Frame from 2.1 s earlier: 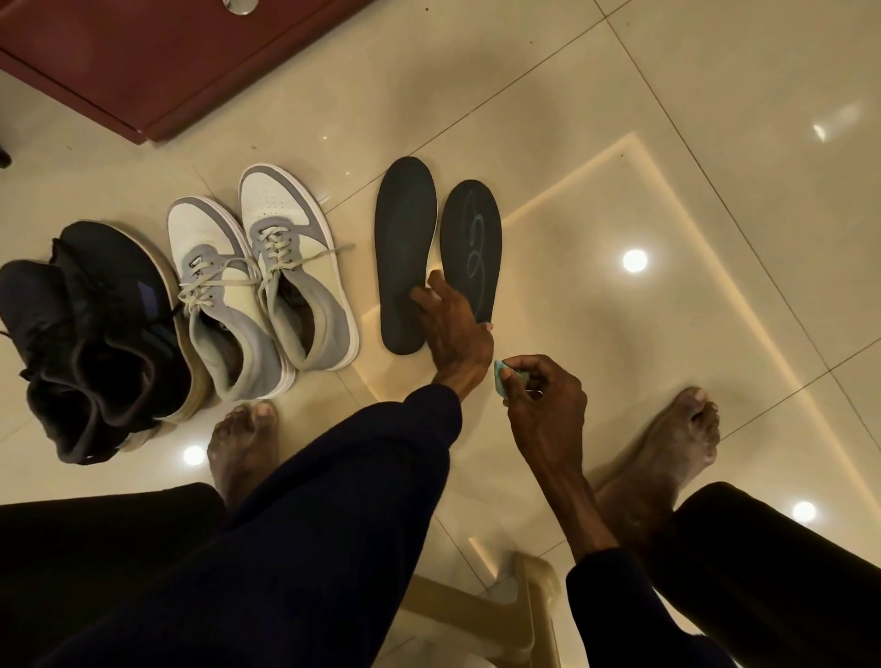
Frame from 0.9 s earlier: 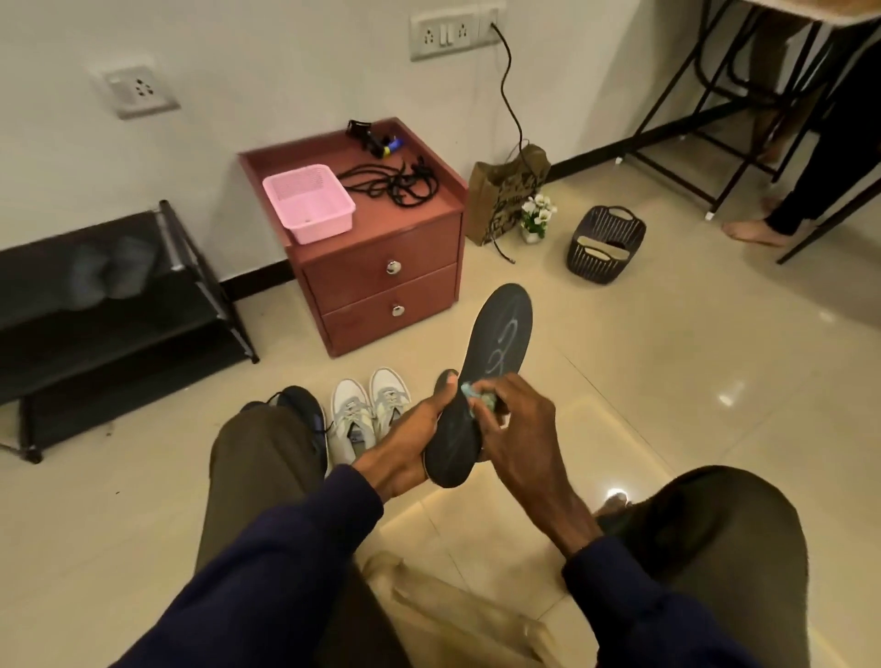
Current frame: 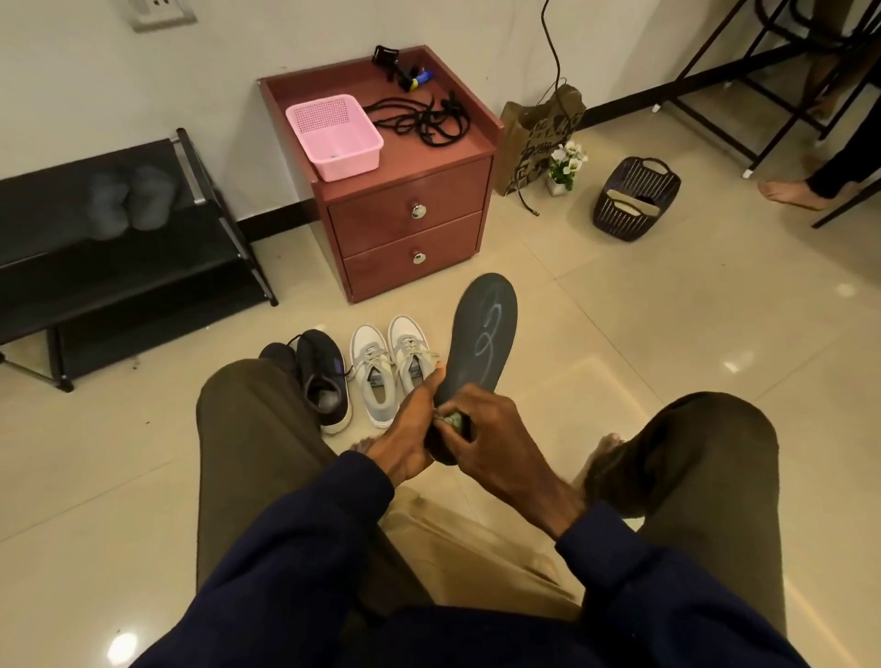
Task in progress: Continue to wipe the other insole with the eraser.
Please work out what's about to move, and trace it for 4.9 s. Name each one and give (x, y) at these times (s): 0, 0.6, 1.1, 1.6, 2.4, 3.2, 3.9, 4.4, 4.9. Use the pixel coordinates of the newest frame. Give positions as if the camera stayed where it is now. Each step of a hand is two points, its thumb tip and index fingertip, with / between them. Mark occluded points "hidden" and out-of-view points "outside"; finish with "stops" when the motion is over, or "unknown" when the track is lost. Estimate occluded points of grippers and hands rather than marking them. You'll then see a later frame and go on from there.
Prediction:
dark grey insole: (475, 361) (507, 364) (524, 363) (513, 351) (518, 346) (533, 361) (518, 350) (507, 336) (503, 335)
small blue-green eraser: (450, 420) (526, 374) (512, 394) (481, 417) (492, 410) (511, 397) (515, 397) (489, 423) (494, 410)
left hand: (449, 368)/(475, 382) (491, 371)/(513, 384) (497, 372)/(521, 387) (488, 363)/(515, 373) (487, 359)/(515, 371) (503, 368)/(526, 384) (488, 359)/(514, 368) (475, 353)/(508, 364) (475, 352)/(509, 362)
right hand: (444, 416)/(445, 411) (512, 375)/(518, 373) (499, 396)/(503, 393) (480, 415)/(482, 407) (492, 405)/(493, 395) (497, 405)/(499, 394) (507, 397)/(510, 390) (481, 422)/(484, 418) (485, 412)/(488, 407)

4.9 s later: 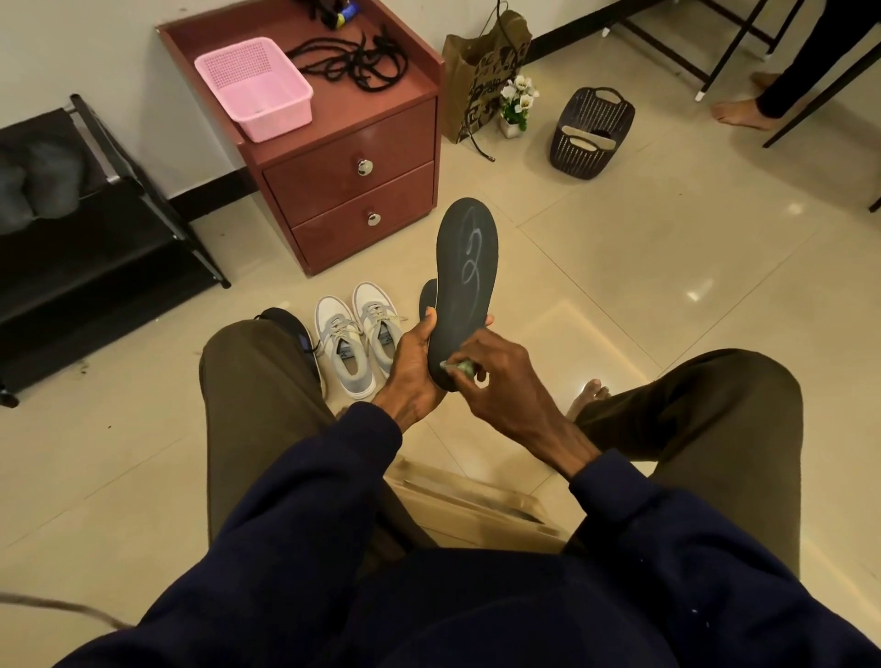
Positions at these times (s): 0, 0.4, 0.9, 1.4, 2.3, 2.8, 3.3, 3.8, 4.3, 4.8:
dark grey insole: (463, 289) (488, 307) (497, 310) (486, 298) (493, 305) (475, 291) (477, 301) (488, 310) (487, 323) (481, 323)
small blue-green eraser: (460, 366) (462, 366) (474, 356) (472, 352) (444, 375) (465, 357) (487, 343) (504, 333) (506, 338) (476, 360)
left hand: (435, 311)/(472, 316) (458, 321)/(482, 330) (467, 324)/(492, 334) (457, 320)/(480, 328) (462, 325)/(491, 338) (438, 306)/(474, 319) (445, 312)/(477, 323) (454, 316)/(484, 336) (461, 326)/(495, 333) (454, 319)/(489, 333)
right hand: (451, 370)/(454, 364) (459, 366)/(458, 357) (474, 350)/(472, 340) (465, 355)/(464, 347) (445, 372)/(442, 363) (462, 358)/(467, 353) (483, 345)/(486, 338) (498, 338)/(498, 328) (495, 343)/(492, 336) (472, 361)/(469, 352)

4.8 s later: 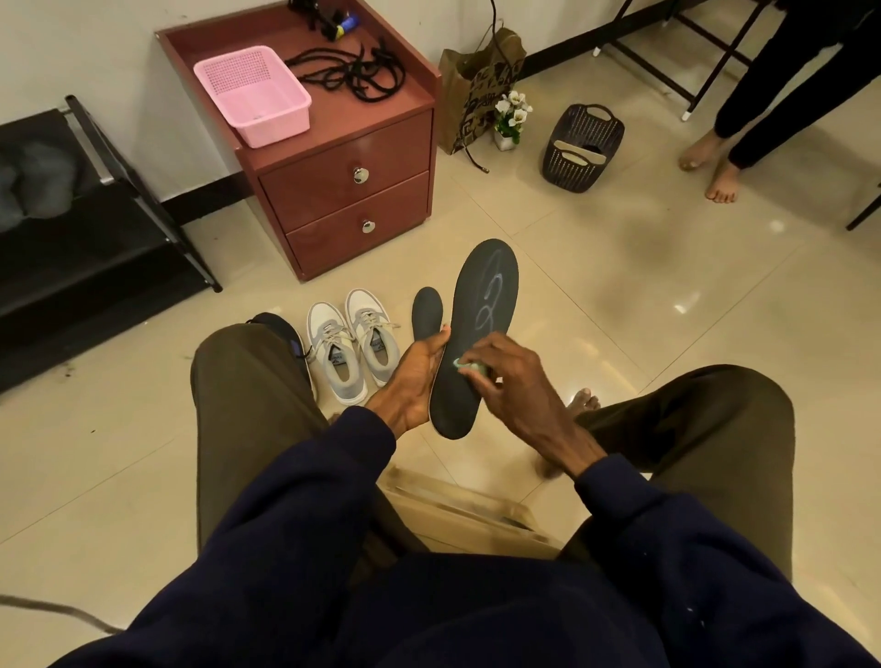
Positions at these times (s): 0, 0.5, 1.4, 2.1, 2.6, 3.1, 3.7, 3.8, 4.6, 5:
dark grey insole: (475, 331) (462, 328) (455, 325) (454, 329) (460, 336) (458, 344) (466, 370) stops
small blue-green eraser: (469, 366) (449, 393) (466, 360) (459, 377) (451, 375) (460, 361) (503, 335) (470, 361) (498, 342) (502, 338)
left hand: (449, 326)/(483, 340) (434, 322)/(471, 337) (433, 330)/(463, 337) (429, 316)/(470, 333) (435, 320)/(471, 332) (438, 320)/(475, 336) (447, 322)/(487, 351) (446, 323)/(482, 344) (447, 322)/(483, 354) (446, 323)/(485, 353)
right hand: (466, 368)/(463, 359) (445, 394)/(444, 385) (458, 363)/(463, 359) (449, 386)/(451, 377) (444, 383)/(445, 372) (460, 361)/(464, 352) (489, 342)/(492, 336) (464, 365)/(466, 357) (490, 345)/(493, 340) (496, 338)/(500, 334)

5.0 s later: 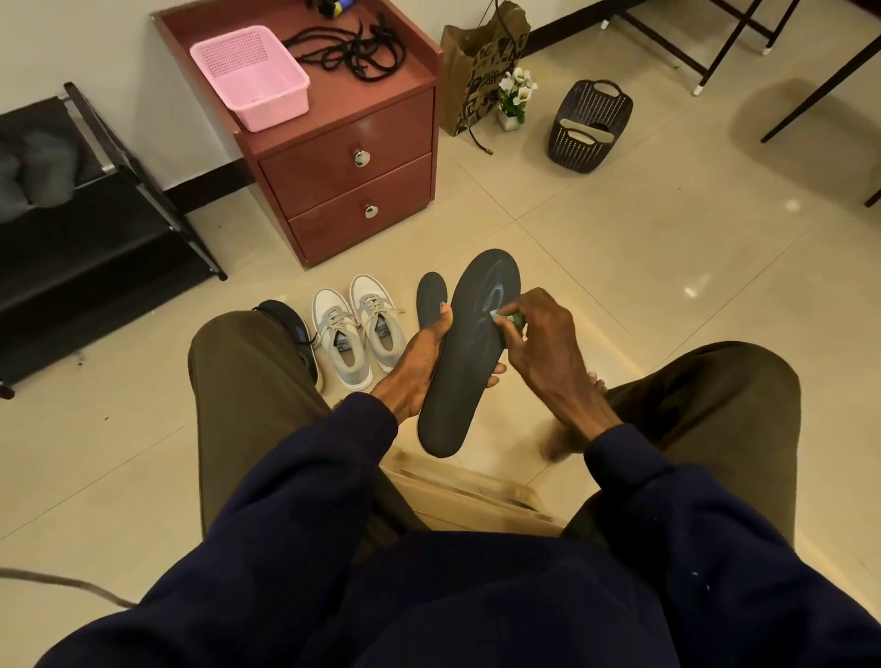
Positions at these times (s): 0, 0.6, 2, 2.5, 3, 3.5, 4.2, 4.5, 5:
dark grey insole: (468, 351) (458, 347) (462, 364) (463, 365) (466, 367) (471, 379) (471, 379) (467, 375) (463, 365)
small blue-green eraser: (505, 318) (460, 350) (479, 327) (496, 315) (525, 308) (532, 300) (534, 293) (487, 313) (485, 322)
left hand: (448, 304)/(488, 334) (443, 302)/(479, 323) (453, 309)/(492, 327) (451, 307)/(494, 333) (453, 306)/(500, 334) (476, 312)/(519, 347) (478, 315)/(522, 351) (477, 313)/(515, 344) (463, 304)/(506, 332)
right hand: (499, 319)/(503, 315) (453, 356)/(456, 348) (473, 330)/(474, 327) (496, 316)/(498, 313) (520, 308)/(520, 305) (514, 303)/(515, 302) (527, 290)/(525, 293) (485, 313)/(483, 311) (480, 325)/(481, 320)

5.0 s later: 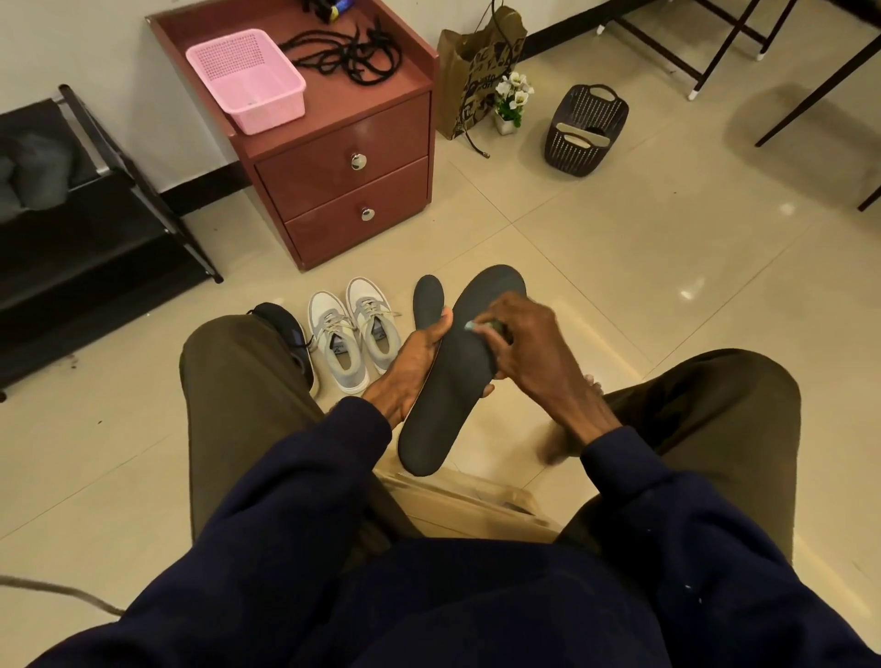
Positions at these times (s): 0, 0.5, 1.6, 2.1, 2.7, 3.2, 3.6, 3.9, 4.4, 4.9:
small blue-green eraser: (480, 326) (481, 329) (526, 297) (530, 299) (490, 310) (510, 303) (486, 321) (501, 321) (477, 339) (484, 327)
left hand: (458, 308)/(501, 336) (452, 308)/(495, 335) (472, 318)/(513, 350) (474, 319)/(514, 355) (471, 318)/(513, 354) (465, 313)/(507, 346) (459, 306)/(495, 336) (455, 308)/(491, 333) (451, 305)/(481, 327) (459, 307)/(495, 337)
right hand: (476, 329)/(476, 324) (482, 324)/(483, 321) (520, 296)/(520, 294) (514, 302)/(512, 300) (497, 303)/(494, 303) (503, 306)/(504, 303) (482, 327)/(482, 318) (487, 329)/(488, 323) (472, 341)/(474, 335) (485, 323)/(486, 318)

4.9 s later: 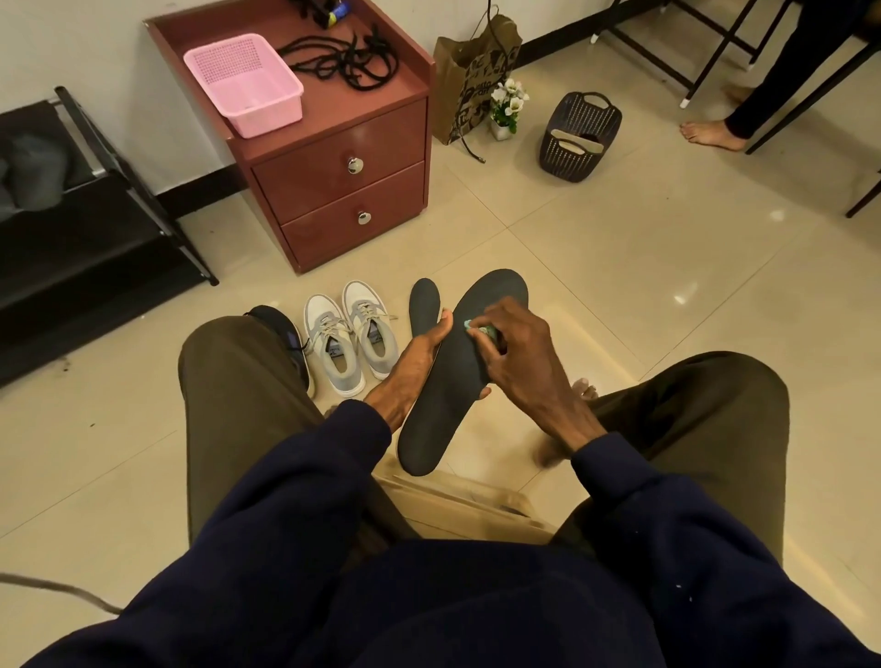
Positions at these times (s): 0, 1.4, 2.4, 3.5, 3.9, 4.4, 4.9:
dark grey insole: (456, 372) (459, 366) (447, 356) (455, 366) (456, 374) (447, 364) (450, 355)
small blue-green eraser: (479, 329) (500, 325) (459, 361) (482, 322) (483, 325) (447, 352) (455, 351)
left hand: (455, 310)/(490, 339) (446, 307)/(482, 330) (432, 304)/(465, 320) (450, 310)/(480, 334) (459, 315)/(494, 345) (444, 319)/(475, 326) (442, 315)/(470, 324)
right hand: (480, 325)/(481, 320) (485, 336)/(484, 328) (455, 365)/(455, 358) (479, 326)/(478, 320) (479, 326)/(478, 320) (449, 350)/(450, 345) (449, 357)/(450, 349)

